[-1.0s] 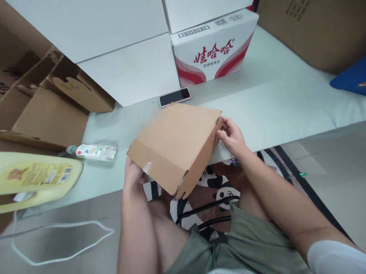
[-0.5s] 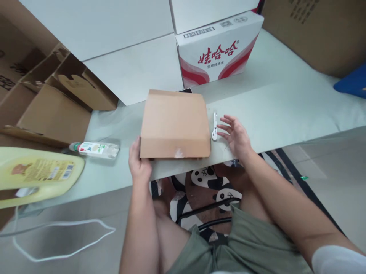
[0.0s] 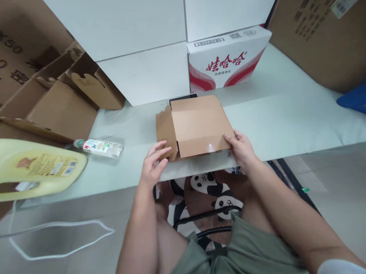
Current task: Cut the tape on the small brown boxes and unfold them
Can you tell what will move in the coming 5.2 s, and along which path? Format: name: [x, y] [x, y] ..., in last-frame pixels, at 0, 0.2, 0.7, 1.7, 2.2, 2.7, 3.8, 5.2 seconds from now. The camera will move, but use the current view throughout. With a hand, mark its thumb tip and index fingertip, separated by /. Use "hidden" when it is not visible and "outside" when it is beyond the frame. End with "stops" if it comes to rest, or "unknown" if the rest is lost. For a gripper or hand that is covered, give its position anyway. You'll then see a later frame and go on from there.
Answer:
small brown cardboard box: [194, 128] [196, 130] [205, 149] [269, 54] stops
small brown cardboard box: [57, 110] [57, 110] [57, 110] [57, 110] [57, 110] [57, 110] [177, 93] [174, 159]
white utility knife: [220, 132] [220, 132] [220, 132] [220, 132] [212, 136] [105, 113] [214, 125] [238, 161]
left hand: [167, 157]/[170, 148] [151, 146]/[145, 139] [152, 149]/[149, 142] [144, 145]/[149, 145] [103, 167]/[117, 162] [79, 176]/[93, 173] [81, 179]/[92, 178] [114, 179]/[126, 160]
right hand: [223, 134]/[223, 130] [226, 136]/[225, 128] [246, 148]/[242, 151] [249, 130]/[248, 125] [215, 142]/[218, 132] [87, 134]/[98, 138] [188, 125]/[199, 125] [208, 144]/[211, 142]

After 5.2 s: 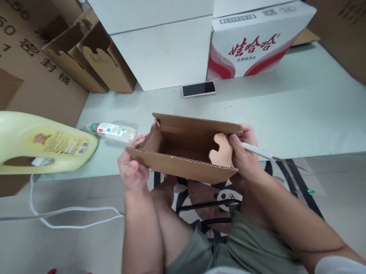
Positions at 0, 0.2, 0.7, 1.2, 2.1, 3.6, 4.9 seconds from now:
small brown cardboard box: [186, 148] [190, 148] [192, 144] [194, 134] [196, 140] [197, 139] [181, 135]
white utility knife: [264, 154] [265, 155] [270, 154] [257, 161] [273, 146] [268, 149] [266, 132]
left hand: [134, 161]/[143, 143] [144, 157]/[154, 152] [150, 148]/[152, 142] [167, 153]/[143, 136] [171, 158]/[166, 138] [169, 155]/[172, 141] [143, 149]/[150, 138]
right hand: [232, 134]/[232, 132] [230, 131]/[235, 129] [231, 133]/[222, 131] [232, 137]/[226, 138] [237, 137]/[236, 117] [238, 130]/[232, 119] [237, 122]/[230, 122]

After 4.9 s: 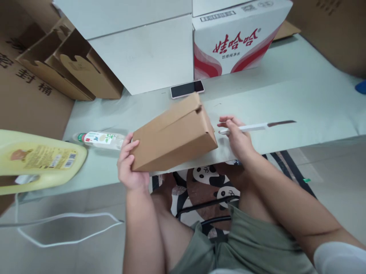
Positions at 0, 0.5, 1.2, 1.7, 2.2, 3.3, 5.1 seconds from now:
small brown cardboard box: [173, 137] [165, 119] [190, 120] [182, 122] [183, 123] [183, 124] [192, 119]
white utility knife: [254, 127] [224, 152] [265, 150] [250, 152] [232, 110] [239, 115] [223, 187]
left hand: [131, 156]/[137, 144] [134, 143]/[144, 142] [186, 153]/[185, 143] [187, 162]/[180, 144] [189, 158]/[184, 143] [190, 158]/[184, 142] [196, 157]/[190, 141]
right hand: [225, 120]/[219, 121] [200, 157]/[186, 137] [234, 150]/[216, 132] [211, 155]/[194, 142] [226, 116]/[227, 119] [228, 122]/[233, 113] [215, 184]/[214, 187]

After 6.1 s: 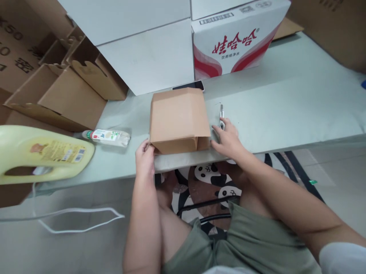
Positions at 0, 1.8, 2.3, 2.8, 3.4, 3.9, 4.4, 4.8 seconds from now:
small brown cardboard box: [180, 122] hidden [172, 135] [346, 91] [300, 43] stops
white utility knife: [222, 116] [220, 119] [220, 119] [220, 119] [220, 119] [208, 129] [81, 135] [26, 111]
right hand: [210, 141]/[209, 127] [226, 118]/[226, 117] [208, 132]/[210, 134] outside [295, 90]/[305, 89] [212, 125]/[214, 111] [152, 114]/[154, 112] [48, 119]/[42, 107]

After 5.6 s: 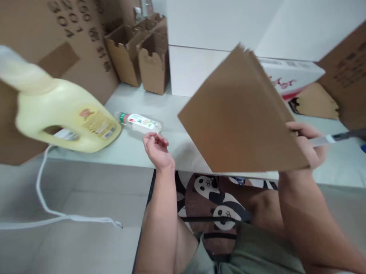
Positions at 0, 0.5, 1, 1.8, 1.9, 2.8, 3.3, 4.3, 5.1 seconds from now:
small brown cardboard box: [243, 122] [228, 152] [234, 149] [233, 154] [232, 155] [221, 126] [253, 148] [253, 149] [249, 145]
white utility knife: [329, 139] outside outside outside outside outside outside outside outside
left hand: [152, 136]/[153, 137] [240, 150]/[234, 138] [252, 149]/[229, 139] [253, 146]/[238, 126] [253, 145]/[240, 128] [236, 138]/[235, 143] [250, 161]/[246, 164] [281, 154]/[290, 155] [298, 161]/[292, 157]
right hand: [287, 131]/[273, 128] [287, 149]/[308, 127] [298, 153]/[298, 142] [309, 158]/[311, 159] [308, 160]/[310, 163] [306, 159]/[300, 146] [309, 167]/[298, 154] outside [321, 162]/[313, 155]

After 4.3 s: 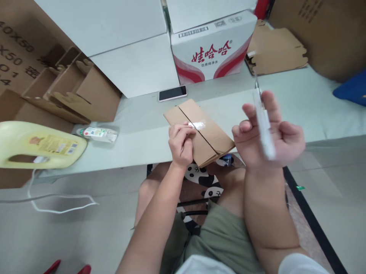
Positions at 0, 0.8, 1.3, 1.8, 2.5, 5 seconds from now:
small brown cardboard box: [199, 133] [191, 130] [194, 133] [182, 136] [180, 136] hidden
white utility knife: [262, 122] [222, 141] [240, 142] [218, 125] [217, 121] hidden
left hand: [188, 137]/[196, 136] [195, 141]/[198, 138] [192, 141]/[197, 138] [161, 150]/[165, 142] [148, 161]/[149, 149] unknown
right hand: [281, 113]/[257, 96] [204, 139]/[204, 133] [216, 138]/[219, 139] [215, 132]/[213, 116] [204, 140]/[196, 135] [219, 116]/[216, 118]

